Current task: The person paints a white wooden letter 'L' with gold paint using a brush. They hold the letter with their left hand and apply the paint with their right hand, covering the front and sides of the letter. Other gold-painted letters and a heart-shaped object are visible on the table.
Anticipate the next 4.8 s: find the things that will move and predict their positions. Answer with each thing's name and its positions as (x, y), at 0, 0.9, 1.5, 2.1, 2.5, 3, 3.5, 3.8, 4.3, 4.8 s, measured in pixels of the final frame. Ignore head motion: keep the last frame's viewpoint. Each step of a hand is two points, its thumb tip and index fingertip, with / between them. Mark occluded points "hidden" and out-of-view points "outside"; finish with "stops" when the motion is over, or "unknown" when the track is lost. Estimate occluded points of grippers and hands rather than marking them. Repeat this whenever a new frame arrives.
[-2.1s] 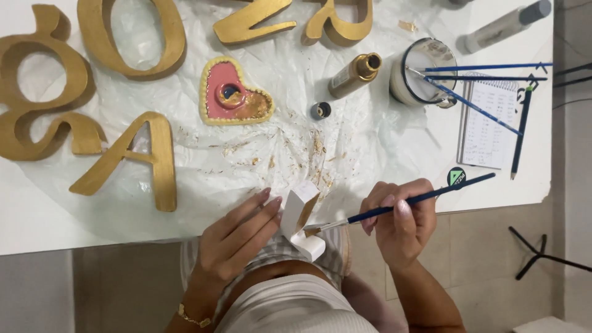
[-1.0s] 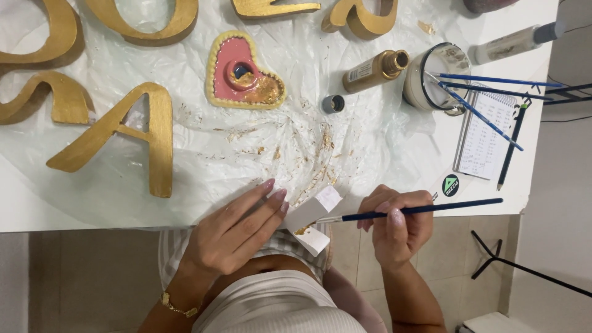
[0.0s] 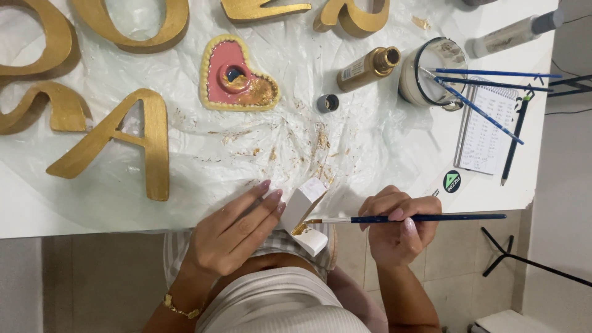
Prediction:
dark blue paintbrush with gold-coated tip: (403, 218) (409, 231) (411, 255) (418, 282) (411, 283) (424, 280) (430, 268) (450, 266) (471, 257) (465, 281)
right hand: (405, 216)/(399, 217) (398, 231)/(394, 231) (382, 243)/(378, 243) (389, 264)/(385, 265) (389, 267)/(387, 267) (422, 283)/(413, 270) (415, 290)/(400, 251) (421, 251)/(423, 251) (467, 254)/(465, 246) (434, 259)/(428, 259)

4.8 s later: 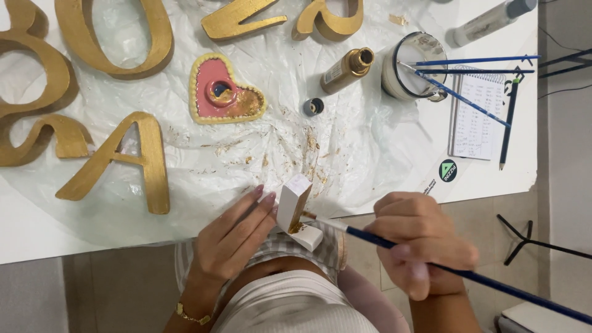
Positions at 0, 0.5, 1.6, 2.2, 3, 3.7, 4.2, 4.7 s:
white and gold wooden letter L: (294, 208) (297, 225) (295, 221) stops
dark blue paintbrush with gold-coated tip: (446, 267) (418, 189) (379, 188) (399, 191) (395, 190) (387, 167) (372, 164) (381, 157)
left hand: (278, 211)/(274, 211) (273, 209)/(269, 209) (270, 205)/(270, 207) stops
right hand: (415, 249)/(411, 249) (402, 188)/(394, 195) (379, 186)/(368, 190) (406, 186)/(397, 192) (390, 192)/(379, 197) (377, 171)/(369, 177) (356, 172)/(349, 179) (369, 164)/(359, 169)

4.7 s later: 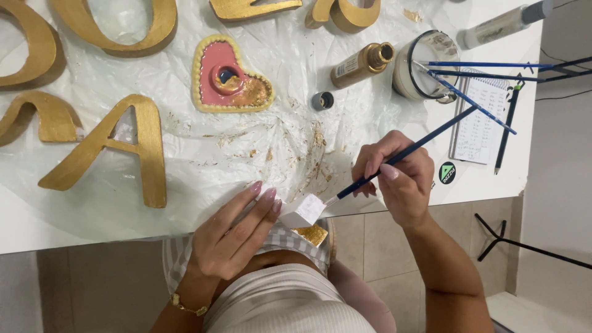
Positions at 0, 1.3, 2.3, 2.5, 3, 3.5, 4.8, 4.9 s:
white and gold wooden letter L: (302, 216) (302, 215) (303, 216) (303, 217) (302, 216) (281, 208) (277, 205) (277, 204)
dark blue paintbrush with gold-coated tip: (396, 157) (422, 190) (450, 290) (449, 297) (426, 238) (420, 213) (404, 209) (406, 206)
left hand: (275, 200)/(276, 202) (274, 202)/(276, 202) (276, 200)/(278, 201) (275, 203)/(277, 202) (273, 202)/(277, 203) (271, 216)/(270, 211) stops
right hand: (384, 164)/(371, 168) (401, 190)/(389, 198) (391, 267)/(379, 266) (414, 282)/(408, 286) (376, 226)/(366, 226) (433, 205)/(416, 215) (411, 200)/(394, 210) (412, 198)/(396, 208)

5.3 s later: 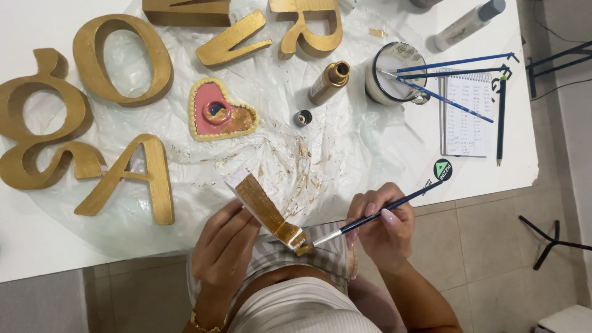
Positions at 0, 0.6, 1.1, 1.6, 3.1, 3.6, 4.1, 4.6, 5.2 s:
dark blue paintbrush with gold-coated tip: (374, 215) (402, 240) (363, 288) (374, 289) (421, 257) (408, 283) (400, 283) (435, 232) (390, 166)
right hand: (380, 211)/(372, 215) (408, 241)/(389, 240) (366, 293)/(362, 284) (379, 291)/(374, 285) (400, 249)/(394, 246) (390, 273)/(385, 267) (384, 274)/(377, 265) (417, 225)/(412, 222) (372, 181)/(359, 186)

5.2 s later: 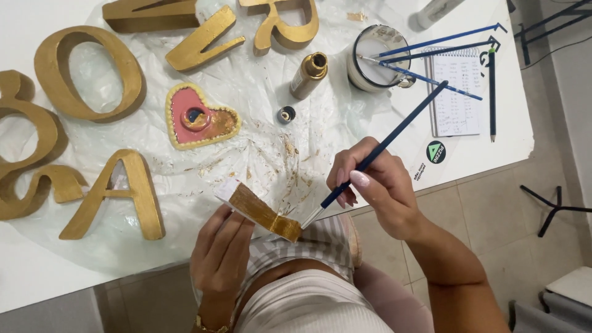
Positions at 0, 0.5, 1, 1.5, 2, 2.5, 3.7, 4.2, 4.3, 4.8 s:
white and gold wooden letter L: (257, 210) (255, 211) (252, 211) (248, 210) (225, 196) (224, 194) (257, 208) (271, 210) stops
dark blue paintbrush with gold-coated tip: (373, 155) (393, 173) (409, 199) (407, 204) (409, 232) (395, 224) (416, 185) (361, 186) (351, 183) (336, 141)
left hand: (250, 222)/(253, 223) (248, 222)/(251, 224) (251, 217)/(250, 224) (251, 221)/(248, 222) (247, 219)/(243, 221) (241, 217)/(243, 218) stops
right hand: (356, 173)/(343, 180) (364, 190)/(350, 196) (384, 203)/(378, 210) (392, 205)/(381, 210) (388, 233)/(379, 236) (379, 220)/(374, 220) (409, 182)/(403, 184) (335, 200)/(329, 201) (327, 197)/(320, 200) (320, 154)/(317, 165)

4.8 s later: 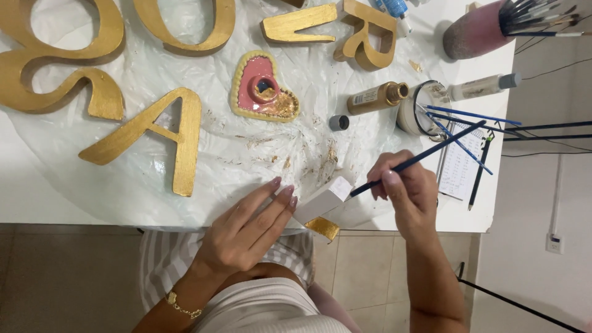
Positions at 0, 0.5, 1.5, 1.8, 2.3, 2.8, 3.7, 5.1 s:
white and gold wooden letter L: (321, 205) (321, 206) (316, 193) (321, 193) (323, 204) (325, 203) (321, 203) (315, 208)
dark blue paintbrush with gold-coated tip: (405, 165) (391, 162) (490, 236) (477, 228) (444, 243) (442, 255) (447, 232) (444, 243)
left hand: (287, 204)/(292, 202) (286, 208)/(291, 204) (293, 203)/(292, 202) (299, 212)/(299, 208) (298, 212)/(300, 212) (297, 211)/(299, 213) (298, 217)/(297, 214) (300, 218)/(300, 211)
right hand: (387, 170)/(374, 179) (377, 169)/(363, 180) (522, 246)/(504, 234) (457, 220)/(451, 211) (398, 235)/(392, 232) (391, 242)/(386, 242) (415, 223)/(409, 221) (421, 228)/(425, 224)

